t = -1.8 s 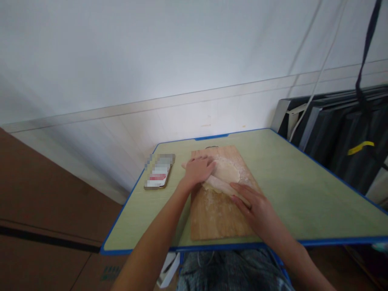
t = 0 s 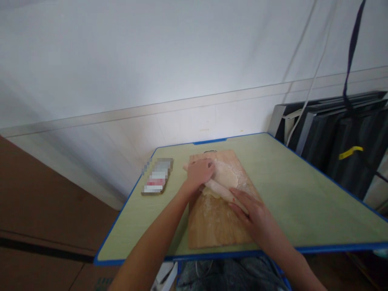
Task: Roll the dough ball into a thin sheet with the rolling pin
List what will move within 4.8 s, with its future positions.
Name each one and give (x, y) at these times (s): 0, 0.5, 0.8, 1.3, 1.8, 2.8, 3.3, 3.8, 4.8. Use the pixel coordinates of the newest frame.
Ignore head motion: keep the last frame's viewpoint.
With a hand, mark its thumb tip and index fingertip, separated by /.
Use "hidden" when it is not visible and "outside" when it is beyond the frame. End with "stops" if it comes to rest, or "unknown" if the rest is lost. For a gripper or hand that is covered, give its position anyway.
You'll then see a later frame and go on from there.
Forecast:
left hand: (213, 164)/(212, 165) (210, 166)/(209, 168) (216, 163)/(214, 164) (207, 170)/(208, 169) (215, 166)/(214, 165) (211, 171)/(211, 168) (216, 165)/(214, 166) (209, 171)/(210, 168) (209, 172)/(209, 168)

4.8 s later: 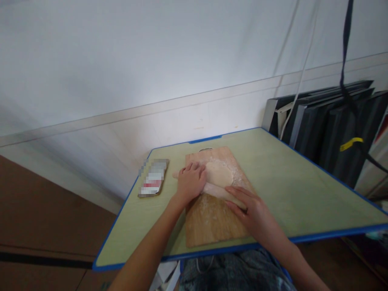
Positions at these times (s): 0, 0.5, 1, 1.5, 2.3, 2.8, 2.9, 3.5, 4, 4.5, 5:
wooden rolling pin: (210, 189) (215, 183) (210, 188) (212, 186) (213, 185) (210, 189) (210, 189) (212, 180) (209, 177) (208, 181) (207, 186)
left hand: (204, 171)/(205, 166) (214, 159)/(212, 161) (204, 172)/(204, 167) (208, 170)/(208, 165) (214, 168)/(212, 159) (204, 176)/(204, 166) (205, 175)/(205, 165) (197, 170)/(197, 166) (195, 168)/(195, 160) (194, 173)/(194, 164) (192, 182)/(192, 172)
right hand: (229, 200)/(223, 189) (233, 197)/(227, 189) (231, 199)/(223, 189) (233, 196)/(224, 189) (233, 195)/(225, 188) (228, 200)/(221, 190) (227, 201)/(221, 191) (228, 175)/(228, 179) (223, 169)/(218, 163) (223, 177)/(216, 170) (223, 187)/(221, 179)

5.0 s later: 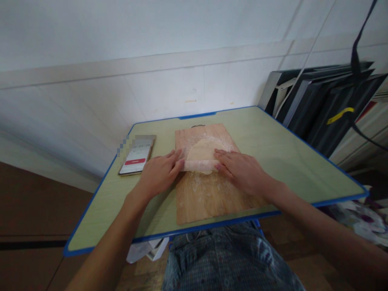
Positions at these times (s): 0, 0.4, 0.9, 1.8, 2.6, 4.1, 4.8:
wooden rolling pin: (198, 165) (198, 170) (197, 171) (200, 170) (201, 171) (203, 172) (201, 168)
left hand: (182, 160)/(182, 150) (181, 167)/(179, 156) (180, 182)/(179, 164) (185, 177)/(179, 164) (194, 185)/(184, 167) stops
right hand: (216, 165)/(213, 157) (218, 173)/(215, 161) (219, 172)/(214, 164) (220, 157)/(213, 152) (216, 151)/(209, 142) (210, 160)/(208, 145) (200, 150)/(199, 139)

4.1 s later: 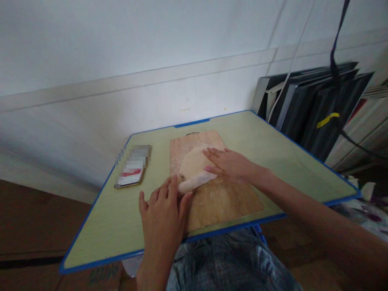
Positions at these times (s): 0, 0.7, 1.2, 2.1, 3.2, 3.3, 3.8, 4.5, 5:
wooden rolling pin: (197, 180) (196, 176) (196, 179) (197, 182) (195, 180) (196, 183) (198, 188) (196, 170) (190, 168)
left hand: (187, 193)/(178, 178) (187, 193)/(177, 178) (188, 193)/(178, 177) (190, 199)/(181, 178) (187, 190)/(179, 172) (188, 195)/(181, 175) (179, 205)/(180, 188) (192, 195)/(190, 176) (188, 197)/(190, 173)
right hand: (204, 169)/(202, 153) (194, 158)/(194, 147) (200, 160)/(198, 150) (206, 163)/(202, 152) (200, 160)/(199, 152) (201, 163)/(200, 157) (216, 184)/(210, 177) (200, 151)/(192, 148) (173, 147)/(171, 144)

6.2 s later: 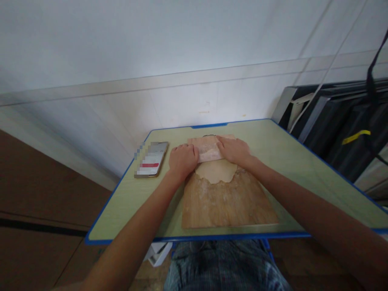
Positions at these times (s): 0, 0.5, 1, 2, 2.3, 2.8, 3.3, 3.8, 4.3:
wooden rolling pin: (209, 155) (207, 148) (207, 147) (209, 157) (210, 162) (208, 155) (209, 158) (207, 153) (210, 159)
left hand: (195, 148)/(192, 153) (196, 143)/(195, 145) (197, 143)/(198, 142) (202, 150)/(201, 149) (205, 160)/(203, 154) (203, 143)/(200, 147) (203, 150)/(201, 152) (200, 141)/(199, 143) (203, 153)/(201, 151)
right hand: (219, 143)/(217, 137) (216, 140)/(213, 137) (207, 138)/(213, 131) (208, 143)/(207, 140) (215, 154)/(216, 146) (208, 142)/(210, 139) (214, 144)/(216, 142) (213, 138)/(216, 138) (217, 149)/(216, 145)

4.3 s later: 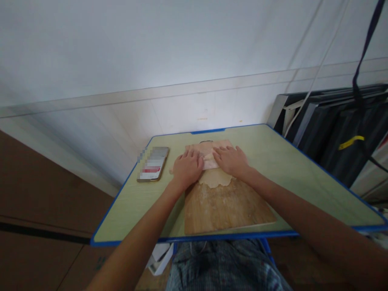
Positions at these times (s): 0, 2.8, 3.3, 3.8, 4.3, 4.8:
wooden rolling pin: (209, 163) (207, 155) stops
left hand: (202, 157)/(200, 156) (201, 148)/(199, 149) unknown
right hand: (215, 154)/(214, 150) (207, 144)/(211, 144) (208, 145)/(209, 142) (208, 142)/(211, 140) (211, 148)/(211, 146) (209, 146)/(209, 145)

